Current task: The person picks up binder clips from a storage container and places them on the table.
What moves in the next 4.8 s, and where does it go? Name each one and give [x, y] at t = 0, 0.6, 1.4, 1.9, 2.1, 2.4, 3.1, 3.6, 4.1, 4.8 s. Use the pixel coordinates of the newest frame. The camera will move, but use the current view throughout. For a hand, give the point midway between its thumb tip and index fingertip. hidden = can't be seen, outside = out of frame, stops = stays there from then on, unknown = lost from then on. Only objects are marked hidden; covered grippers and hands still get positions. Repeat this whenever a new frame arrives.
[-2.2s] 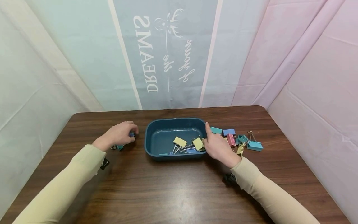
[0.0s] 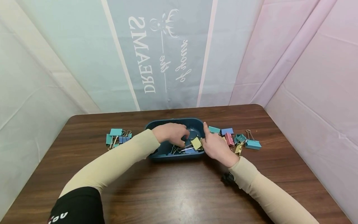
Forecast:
large yellow binder clip: hidden hidden [178, 143] [179, 135] [174, 129] [157, 126] [119, 134] [116, 138] [112, 144] [112, 144]
left hand: [188, 144] [187, 142] [185, 146] [185, 136] [180, 131] [163, 126] [124, 133] [120, 137] [121, 132] [157, 135]

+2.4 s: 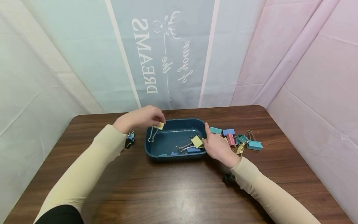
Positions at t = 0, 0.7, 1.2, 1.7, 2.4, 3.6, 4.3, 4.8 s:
large yellow binder clip: [159, 126] [122, 133] [119, 137] [116, 143] stops
left hand: [165, 126] [126, 133] [122, 136] [124, 132] [159, 135] [186, 155] [184, 150] [180, 150]

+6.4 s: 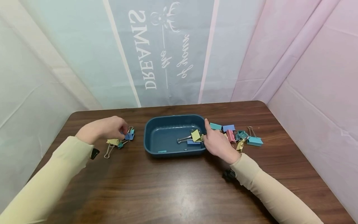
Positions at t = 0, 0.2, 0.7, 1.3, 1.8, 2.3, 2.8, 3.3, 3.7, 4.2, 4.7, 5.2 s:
large yellow binder clip: [196, 135] [196, 135] [196, 135] [196, 135] [196, 135] [196, 135] [197, 136] [195, 133] [190, 127] [159, 124] [124, 128] [120, 133]
left hand: [125, 137] [126, 139] [130, 141] [150, 137] [176, 136] [196, 135] [203, 140] [201, 138] [196, 132] [164, 127] [129, 131] [125, 136]

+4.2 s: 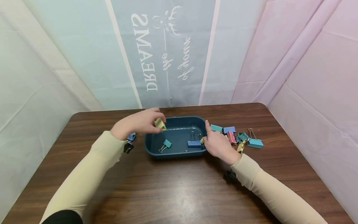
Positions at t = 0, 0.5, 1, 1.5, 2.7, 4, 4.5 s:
large yellow binder clip: [161, 124] [126, 128] [122, 134] [130, 143] stops
small teal binder clip: [167, 144] [167, 144] [167, 144] [167, 144] [167, 144] hidden [174, 128]
left hand: [165, 128] [131, 132] [126, 136] [127, 131] [184, 129] [180, 139] [177, 134]

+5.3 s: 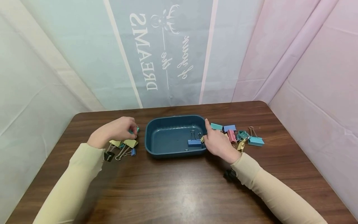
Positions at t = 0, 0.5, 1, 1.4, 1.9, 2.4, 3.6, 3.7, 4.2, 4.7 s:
large blue binder clip: [195, 142] [195, 142] [195, 142] [195, 142] [195, 142] [195, 142] [192, 131] [189, 128] [159, 125] [129, 131]
left hand: [135, 137] [126, 137] [133, 132] [156, 126] [185, 125] [198, 139] [196, 134] [193, 132] [163, 128] [132, 133]

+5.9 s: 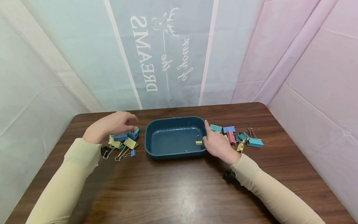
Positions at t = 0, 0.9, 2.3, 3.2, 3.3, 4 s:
small yellow binder clip: [199, 142] [199, 142] [197, 143] [192, 134] [193, 134] hidden
left hand: [139, 126] [191, 121] [202, 145] [198, 141] [198, 140] [197, 137]

